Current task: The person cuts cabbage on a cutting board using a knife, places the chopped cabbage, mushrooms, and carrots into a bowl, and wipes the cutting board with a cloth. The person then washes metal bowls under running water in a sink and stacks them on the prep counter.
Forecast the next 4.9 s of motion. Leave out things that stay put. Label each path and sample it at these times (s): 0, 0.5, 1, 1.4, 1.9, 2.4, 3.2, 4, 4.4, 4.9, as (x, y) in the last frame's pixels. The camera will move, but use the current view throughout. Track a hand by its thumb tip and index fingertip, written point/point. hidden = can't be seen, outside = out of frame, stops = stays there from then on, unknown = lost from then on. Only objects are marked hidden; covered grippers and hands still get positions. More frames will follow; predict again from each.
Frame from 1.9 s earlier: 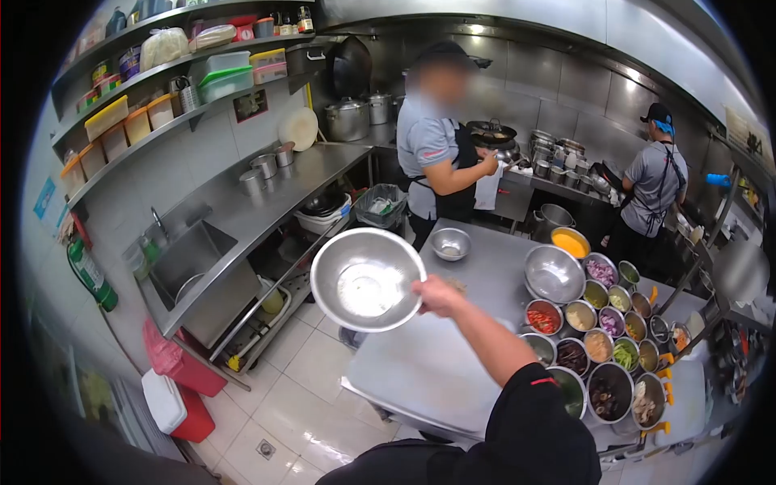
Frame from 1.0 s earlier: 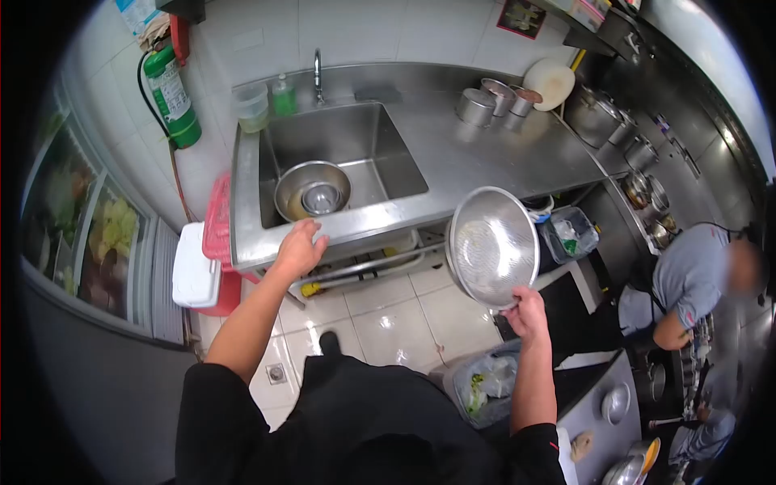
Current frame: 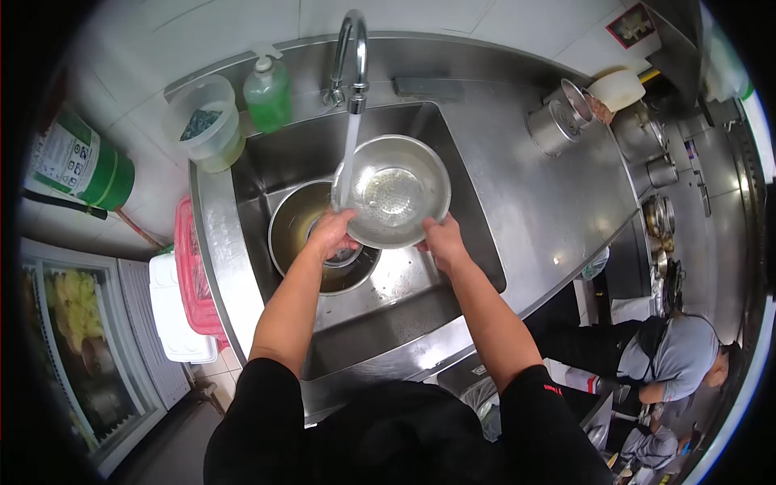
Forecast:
large steel colander nested in a bowl: (390, 192) (369, 205) (380, 214) (356, 171) (371, 230) (376, 187) (512, 137) (529, 142) stops
small steel bowl: (344, 252) (344, 252) (344, 252) (344, 252) (344, 252) (344, 252) (335, 239) (359, 211) (370, 219) (388, 218)
medium steel bowl: hidden hidden hidden hidden hidden hidden (333, 243) (355, 214) (358, 219) (351, 217)
left hand: (359, 209)/(350, 201) (330, 206)/(324, 189) (363, 190)/(352, 172) (330, 190)/(318, 168) (378, 188)/(375, 177) (373, 224)/(371, 220) (331, 250)/(332, 258) (346, 223)/(334, 210) (344, 218)/(324, 199) (340, 218)/(339, 211)
right hand: (422, 221)/(424, 213) (345, 252)/(341, 235) (369, 194)/(387, 180) (400, 196)/(416, 186) (398, 202)/(388, 179) (402, 218)/(405, 207) (541, 168)/(555, 133) (477, 192)/(464, 196) (390, 219)/(400, 215) (420, 199)/(421, 185)

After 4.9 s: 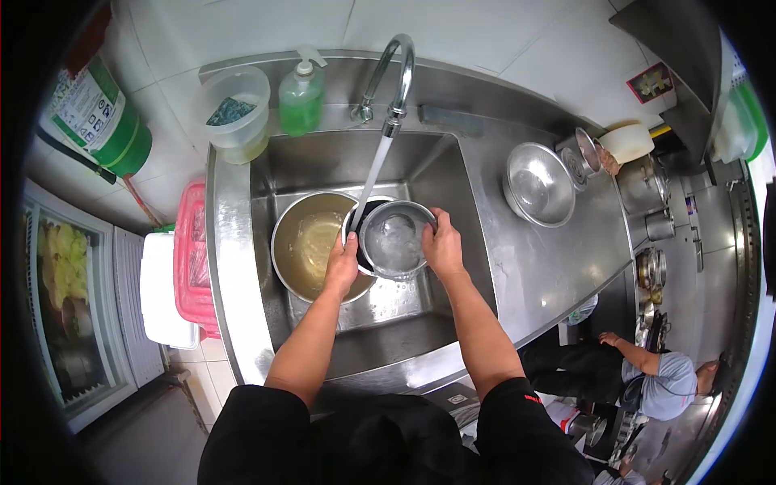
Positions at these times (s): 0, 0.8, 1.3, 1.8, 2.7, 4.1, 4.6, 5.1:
small steel bowl: (396, 240) (407, 236) (426, 235) (422, 236) (404, 227) (529, 250) stops
small steel bowl: hidden (374, 237) (376, 226) (361, 217) (387, 230) hidden hidden hidden
medium steel bowl: (361, 233) (357, 243) (365, 239) (345, 219) (359, 219) (393, 262) (364, 240) (377, 243)
left hand: (351, 232)/(350, 226) (353, 251)/(348, 231) (349, 241)/(349, 231) (326, 229)/(318, 194) (358, 227)/(359, 193) (361, 259)/(357, 246) (337, 237)/(335, 220) (348, 237)/(351, 220)
right hand: (430, 226)/(433, 213) (423, 222)/(418, 224) (438, 222)/(425, 221) (409, 233)/(403, 237) (401, 221)/(403, 219) (382, 266)/(394, 237) (346, 266)/(344, 268) (366, 257)/(366, 236)

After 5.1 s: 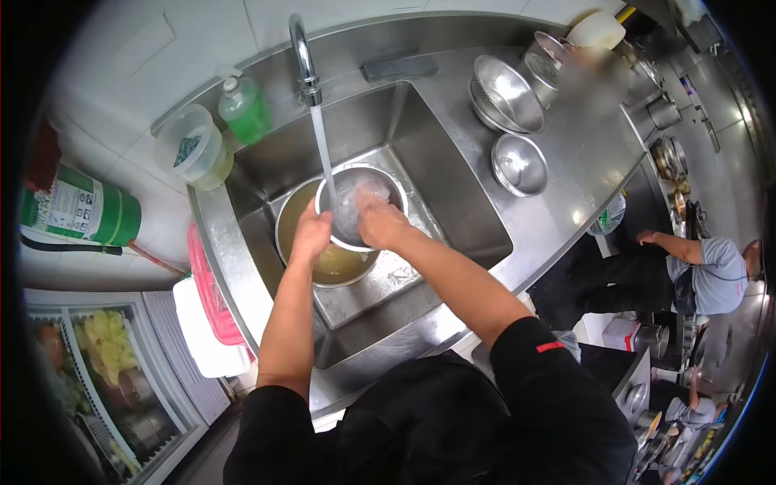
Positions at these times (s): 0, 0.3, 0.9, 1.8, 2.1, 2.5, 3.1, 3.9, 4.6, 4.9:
large steel colander nested in a bowl: (506, 95) (506, 95) (506, 95) (506, 95) (506, 95) (494, 104) (549, 168) (601, 463) stops
small steel bowl: (520, 165) (520, 165) (526, 176) (551, 204) (546, 203) (558, 222) (605, 365) outside outside (596, 455)
medium steel bowl: (360, 207) (336, 193) (456, 180) (535, 205) (531, 202) (549, 217) (601, 356) outside outside (592, 443)
small steel bowl: (638, 399) (638, 399) (638, 399) (638, 399) (638, 399) (638, 399) (638, 399) (638, 399) (617, 344) (505, 259)
chrome faucet handle: hidden hidden hidden (275, 112) (310, 94) stops
left hand: (327, 212)/(328, 196) (306, 200)/(321, 170) (423, 194)/(418, 156) (268, 110)/(276, 105) (443, 78)/(400, 76) (460, 102)/(457, 93) (518, 158)/(511, 117) (620, 426)/(611, 421) (604, 340)/(605, 335) (469, 243)/(456, 231)
right hand: (355, 224)/(350, 205) (360, 255)/(359, 243) (526, 197)/(521, 196) (562, 222)/(559, 225) (554, 222)/(554, 227) (555, 235)/(570, 209) (599, 379)/(605, 371) outside outside (581, 465)/(581, 458)

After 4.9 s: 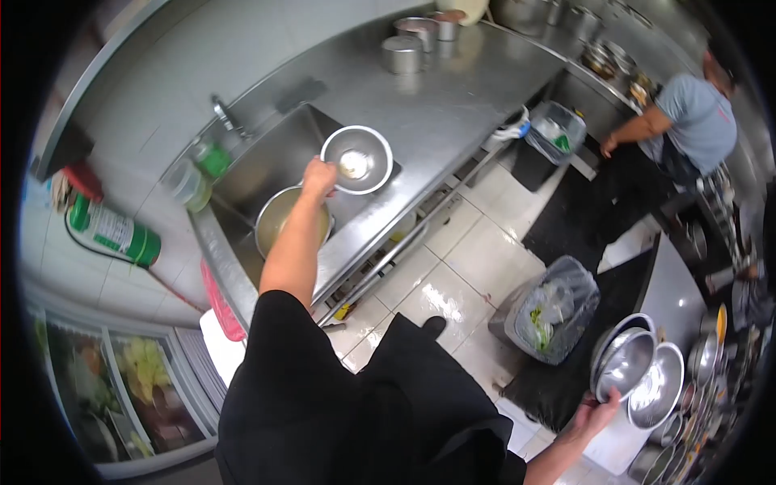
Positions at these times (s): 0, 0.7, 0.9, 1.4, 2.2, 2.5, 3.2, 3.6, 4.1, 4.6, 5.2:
small steel bowl: (627, 365) (502, 217) (491, 204) (469, 196) (431, 191) (345, 188) hidden hidden hidden hidden hidden
medium steel bowl: (617, 354) (506, 227) (497, 215) (477, 206) (437, 198) (349, 194) (384, 191) (491, 258) (526, 446) outside outside
small steel bowl: (356, 160) (261, 150) (278, 156) (283, 195) (271, 176) (288, 164) (386, 181) (499, 261) (531, 468) outside outside
left hand: (331, 163)/(328, 163) (250, 141)/(245, 140) (259, 158)/(255, 159) (267, 190)/(270, 196) (259, 181)/(270, 163) (274, 169)/(273, 158) (237, 158)/(242, 155) (267, 134)/(259, 129) (579, 354)/(581, 333) (632, 363)/(631, 357) unknown
right hand: (613, 388)/(612, 381) (503, 238)/(507, 233) (492, 224)/(494, 221) (473, 211)/(478, 209) (439, 206)/(446, 197) (366, 176)/(369, 161) (406, 181)/(408, 176) (511, 282)/(516, 281) (519, 482)/(527, 476) outside outside

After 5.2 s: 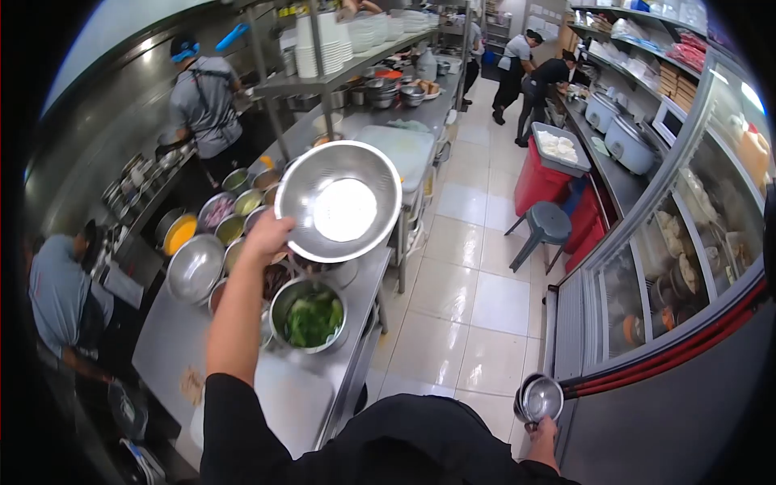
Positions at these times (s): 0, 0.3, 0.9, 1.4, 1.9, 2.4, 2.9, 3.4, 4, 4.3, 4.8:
large steel colander nested in a bowl: (338, 201) (412, 141) (368, 102) (351, 102) stops
medium steel bowl: (532, 399) (540, 368) (499, 165) (479, 120) (419, 94) (410, 84) (400, 69) (379, 82) stops
small steel bowl: (542, 399) (549, 367) (506, 154) (484, 107) (428, 78) (419, 76) (415, 77) (412, 86) stops
left hand: (294, 222)/(299, 213) (385, 151)/(386, 151) (365, 116)/(366, 117) (354, 109)/(352, 114) (419, 74)/(414, 75) (411, 73)/(409, 74) (406, 65)/(404, 64) (381, 80)/(381, 88) (410, 104)/(399, 103) (413, 119)/(402, 120) (408, 118)/(395, 120)
right hand: (542, 418)/(542, 415) (549, 377)/(547, 377) (512, 167)/(510, 166) (491, 114)/(490, 115) (432, 81)/(428, 81) (422, 73)/(421, 77) (418, 76)/(415, 78) (418, 82)/(417, 83) (425, 80)/(423, 88) (431, 82)/(430, 88) (441, 97)/(439, 102)

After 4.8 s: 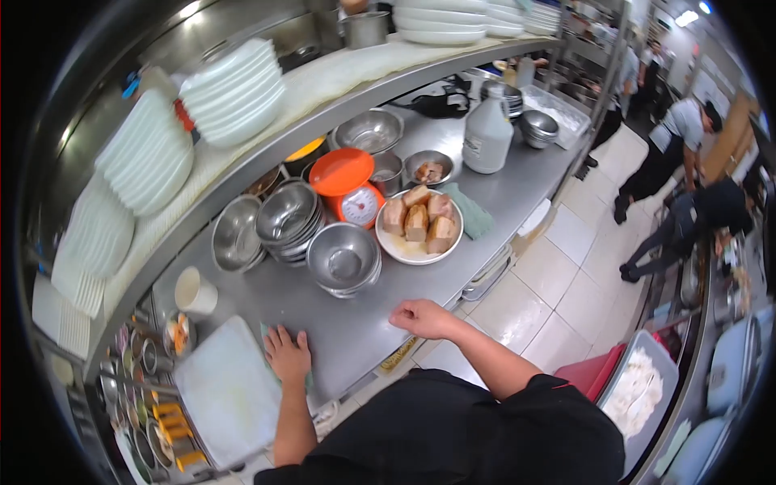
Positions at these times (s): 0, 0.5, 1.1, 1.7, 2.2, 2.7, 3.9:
white plastic gallon jug: (487, 133) (487, 133) (487, 132) (568, 156) (648, 92) (663, 38) hidden
left hand: (301, 335)/(278, 327) (446, 310)/(437, 299) (512, 99)/(501, 105) (584, 119)/(576, 122) (663, 75)/(658, 72) (640, 62)/(635, 58) (598, 289)/(591, 299)
right hand: (392, 322)/(396, 318) (512, 296)/(514, 293) (638, 292)/(634, 296) (606, 198)/(602, 202) (646, 118)/(636, 109) (660, 47)/(658, 42) (607, 190)/(589, 186)

